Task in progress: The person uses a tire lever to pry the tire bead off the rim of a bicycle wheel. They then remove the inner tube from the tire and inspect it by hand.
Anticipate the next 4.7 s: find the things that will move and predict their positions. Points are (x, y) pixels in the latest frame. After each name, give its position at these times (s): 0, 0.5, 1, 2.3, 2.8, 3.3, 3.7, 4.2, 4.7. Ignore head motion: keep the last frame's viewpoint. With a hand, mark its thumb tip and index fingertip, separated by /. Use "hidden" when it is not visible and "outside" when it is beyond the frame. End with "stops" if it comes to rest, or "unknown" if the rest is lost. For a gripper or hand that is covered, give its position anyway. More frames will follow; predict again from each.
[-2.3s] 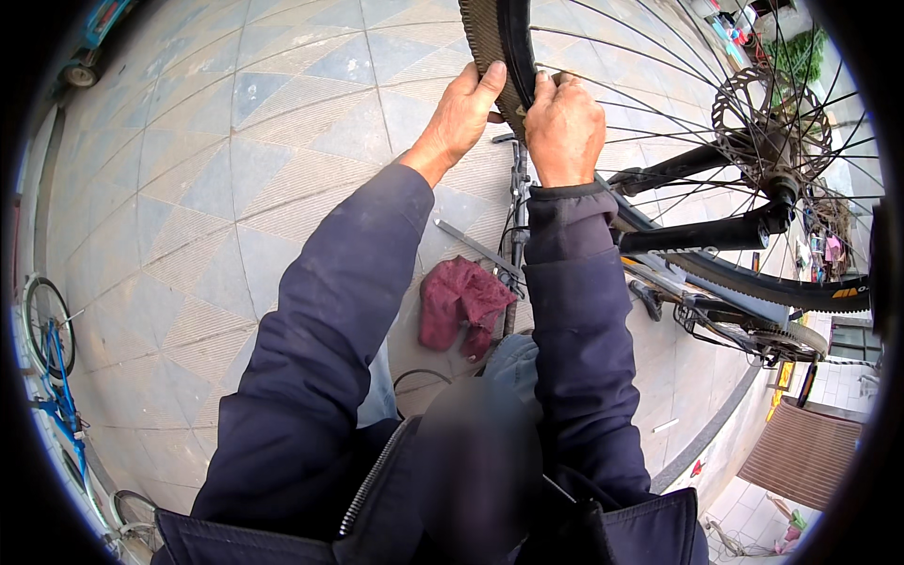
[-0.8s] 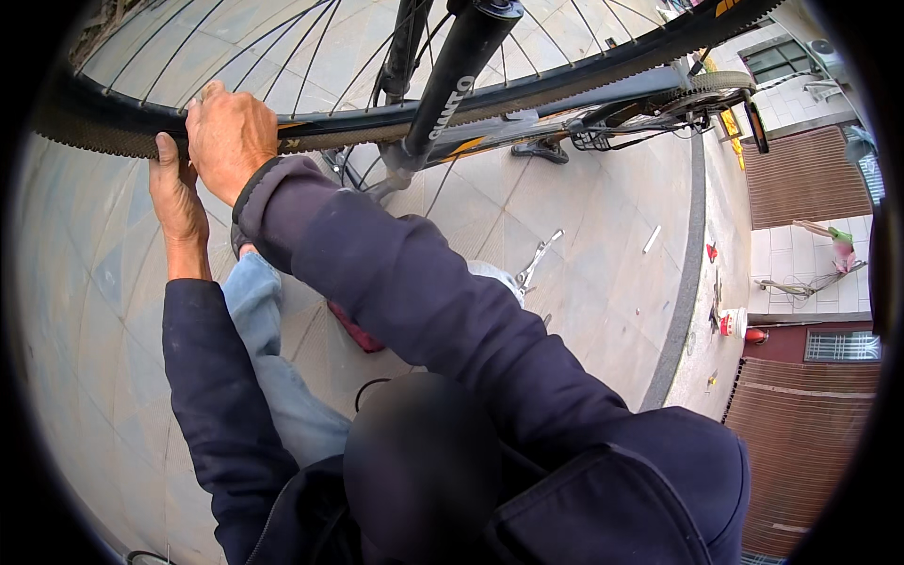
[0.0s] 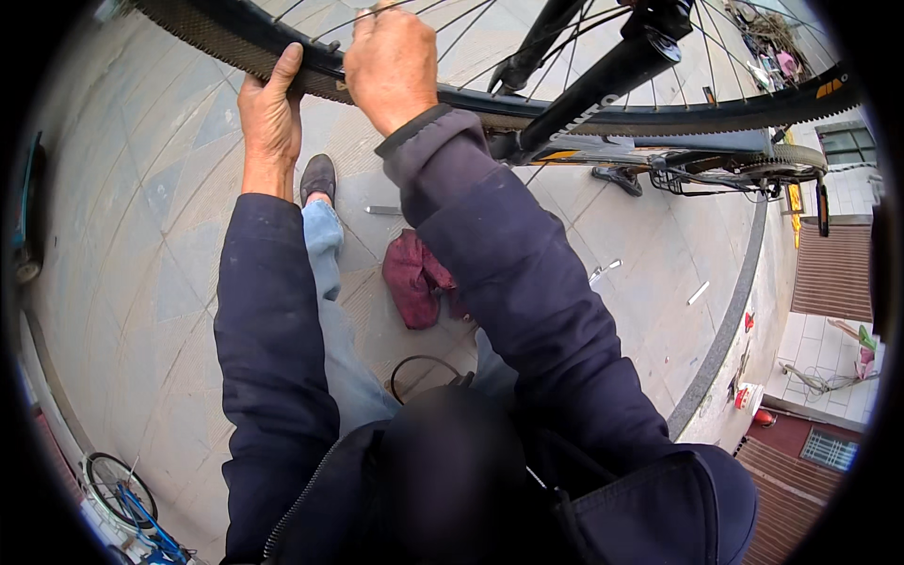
bicycle front wheel with black tire: (593, 21) outside outside outside outside outside outside stops
left hand: (292, 50)/(292, 44) (270, 47)/(302, 38) (276, 46)/(303, 36) (272, 53)/(307, 44) (275, 54)/(313, 45) (278, 53)/(317, 47) (280, 53)/(320, 45) (285, 52)/(319, 46) (320, 74)/(313, 55)
right hand: (361, 17)/(365, 33) (356, 34)/(353, 45) (373, 15)/(373, 29) (340, 46)/(353, 49) (344, 47)/(358, 52) (347, 48)/(362, 52) (349, 47)/(367, 49) (352, 44)/(371, 53) (335, 16)/(344, 53)

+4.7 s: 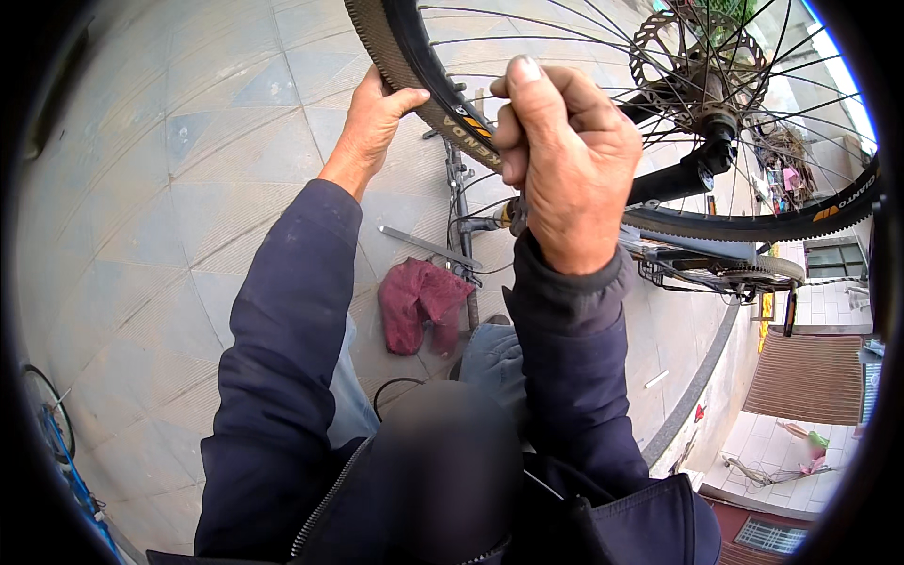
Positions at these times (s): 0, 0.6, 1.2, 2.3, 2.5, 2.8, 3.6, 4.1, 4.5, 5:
bicycle front wheel with black tire: (695, 92) (692, 97) (688, 89) (688, 92) (623, 157) (578, 172) (539, 95) (576, 22) stops
left hand: (421, 91)/(415, 69) (424, 107)/(424, 94) (430, 106)/(427, 88) (369, 22)/(396, 16) (342, 25)/(381, 15) (350, 51)/(391, 40) (331, 36)/(387, 27) (349, 48)/(383, 40) (361, 64)/(406, 71) (361, 73)/(399, 78)
right hand: (530, 71)/(512, 99) (819, 445)/(792, 476) (811, 438)/(794, 466) (836, 385)/(807, 425) (825, 377)/(803, 414) (820, 349)/(803, 385) (815, 303)/(794, 315) (782, 264)/(742, 277) (772, 251)/(734, 274) (778, 252)/(743, 274)

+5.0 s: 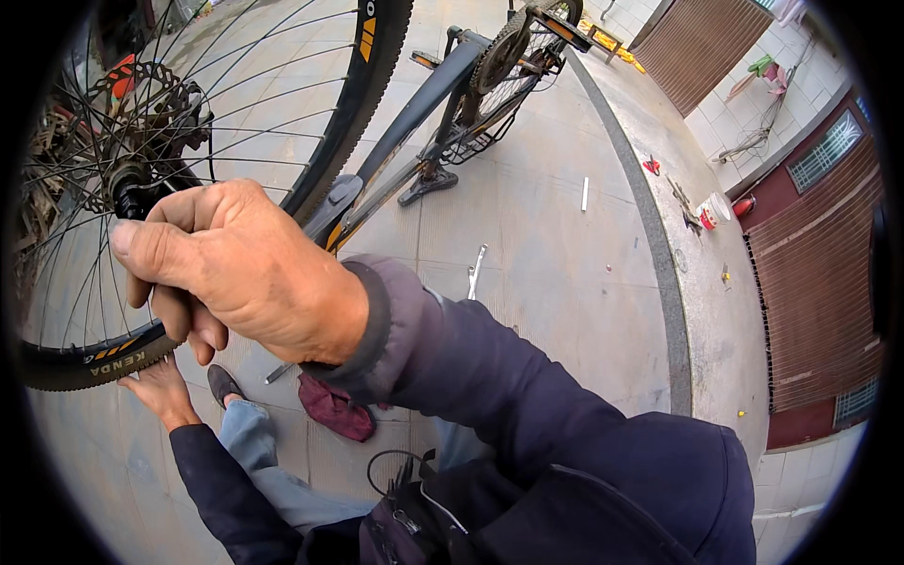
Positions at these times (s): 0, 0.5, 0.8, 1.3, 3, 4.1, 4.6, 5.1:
bicycle front wheel with black tire: (141, 167) (115, 265) (160, 267) (132, 151) (131, 135) (163, 145) (176, 147) (180, 180)
right hand: (132, 235)/(157, 303) (143, 226)/(151, 283) (160, 120)/(143, 189) (265, 49)/(236, 116) unknown

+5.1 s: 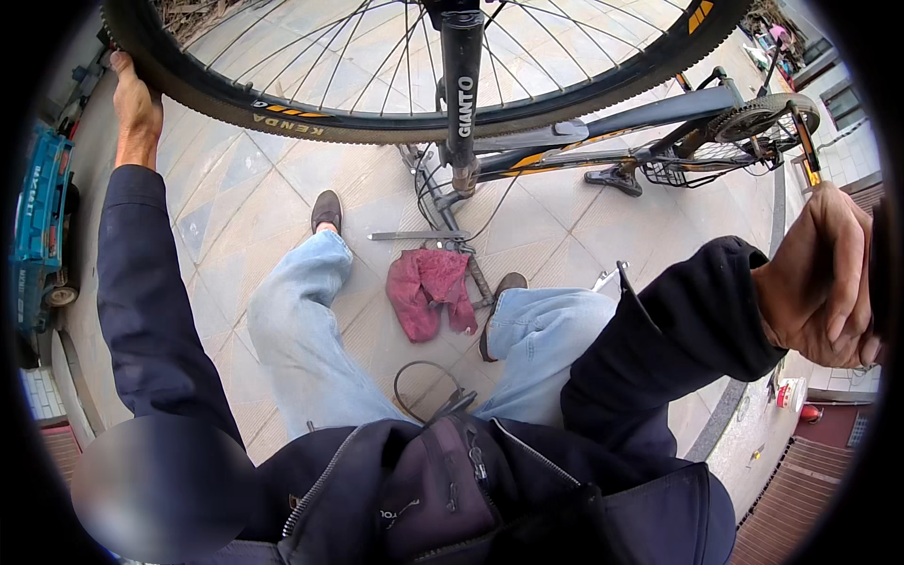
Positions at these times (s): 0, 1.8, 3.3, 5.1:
bicycle front wheel with black tire: (438, 21) outside (325, 110) (325, 110)
left hand: (117, 53)/(144, 37) (126, 41)/(142, 33) (575, 553)/(609, 543) (282, 215)/(279, 211)

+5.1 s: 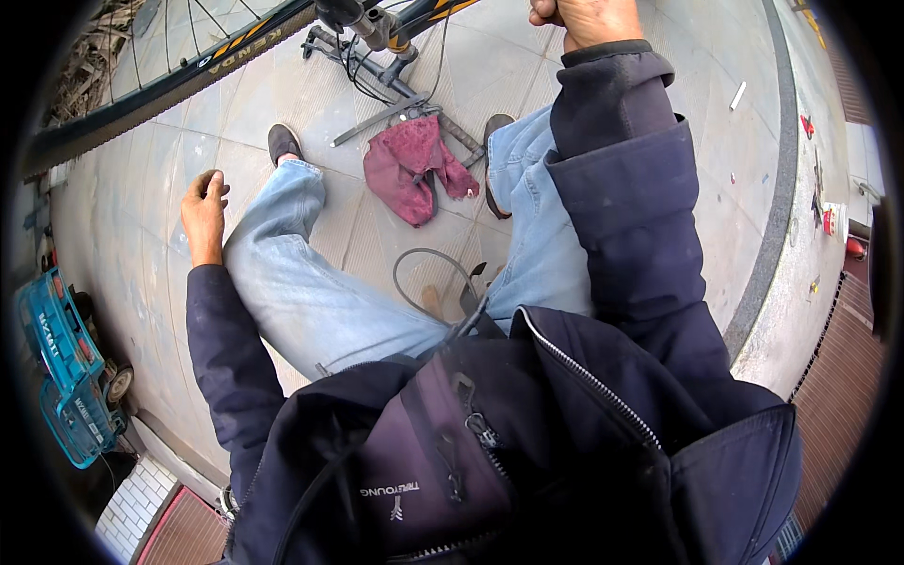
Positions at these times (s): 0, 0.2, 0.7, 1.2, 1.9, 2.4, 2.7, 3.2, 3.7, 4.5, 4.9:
maroon cloth rag: (415, 168) (415, 168) (404, 171) (418, 232) (289, 173) (330, 174) (337, 136) (263, 165) (315, 122) (329, 113) (348, 90)
left hand: (217, 174)/(217, 172) (217, 143)/(218, 139) (242, 143)/(245, 144) (246, 138)/(250, 143) (209, 104)/(259, 70) (294, 63)/(310, 49) (391, 147)/(317, 105) (263, 151)/(262, 144) (295, 105)/(305, 112) (329, 105)/(318, 95) (334, 79)/(334, 68)
right hand: outside outside (399, 159)/(394, 127) (418, 220)/(418, 217) (254, 36)/(231, 49) (302, 104)/(302, 78) (343, 117)/(331, 112) (384, 138)/(386, 150) (558, 32)/(549, 46) (630, 33)/(597, 31) (658, 57)/(627, 54)

